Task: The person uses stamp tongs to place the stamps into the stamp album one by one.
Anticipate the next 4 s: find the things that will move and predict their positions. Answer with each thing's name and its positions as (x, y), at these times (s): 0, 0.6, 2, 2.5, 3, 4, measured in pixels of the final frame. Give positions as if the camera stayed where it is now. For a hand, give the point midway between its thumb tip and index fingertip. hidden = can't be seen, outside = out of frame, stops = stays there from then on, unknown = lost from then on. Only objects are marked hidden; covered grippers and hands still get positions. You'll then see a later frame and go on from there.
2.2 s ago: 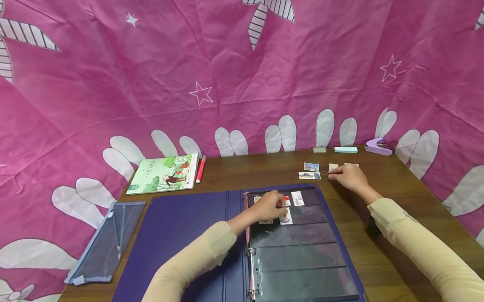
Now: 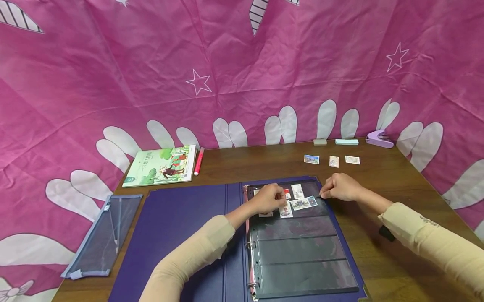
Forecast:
metal stamp tongs: (318, 198) (314, 196) (318, 200) (316, 196) (319, 171) (323, 161)
left hand: (283, 203) (283, 202) (282, 204) (282, 204) (282, 204) (268, 232)
right hand: (320, 196) (318, 194) (319, 198) (317, 195) (321, 171) (322, 161)

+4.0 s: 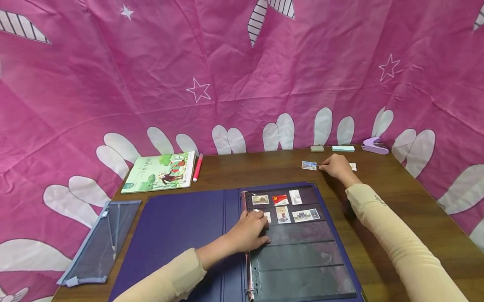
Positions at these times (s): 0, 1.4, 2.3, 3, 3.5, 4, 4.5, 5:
metal stamp tongs: (320, 166) (299, 170) (279, 218) (282, 218) (279, 219) (281, 218) (280, 223) (284, 217)
blue picture stamp: (309, 165) (287, 172) (270, 226) (273, 227) (270, 229) (273, 228) (270, 234) (270, 235)
left hand: (266, 236) (267, 237) (265, 226) stops
right hand: (319, 166) (301, 171) (281, 220) (283, 218) (281, 219) (283, 217) (281, 223) (284, 215)

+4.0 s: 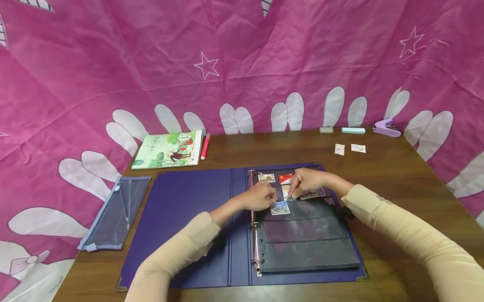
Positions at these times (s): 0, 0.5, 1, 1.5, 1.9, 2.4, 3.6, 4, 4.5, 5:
metal stamp tongs: (287, 199) (287, 204) (291, 198) (349, 148) (372, 149) (369, 150) (319, 166) (306, 194) (308, 201) (307, 205)
cream landscape-format stamp: (358, 148) (358, 148) (358, 148) (358, 148) (358, 148) (358, 148) (307, 169) (295, 198) (297, 206) (297, 212)
right hand: (290, 198) (288, 204) (291, 197) (351, 150) (375, 152) (372, 150) (322, 167) (307, 193) (309, 201) (310, 203)

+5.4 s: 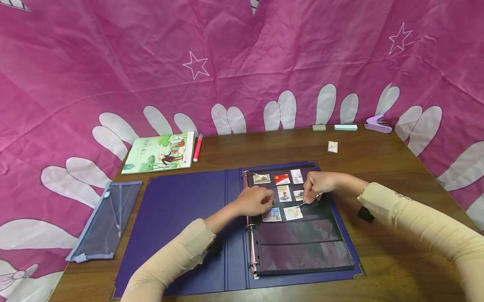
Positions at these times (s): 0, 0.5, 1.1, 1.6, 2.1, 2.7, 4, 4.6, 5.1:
metal stamp tongs: (302, 205) (302, 205) (302, 203) (315, 157) (342, 145) (341, 147) (319, 184) (321, 196) (323, 199)
small pale pink upright stamp: (333, 147) (333, 147) (333, 147) (333, 147) (333, 147) (333, 147) (309, 188) (313, 202) (315, 206)
right hand: (305, 204) (303, 204) (304, 201) (319, 161) (345, 148) (343, 147) (321, 184) (323, 196) (325, 200)

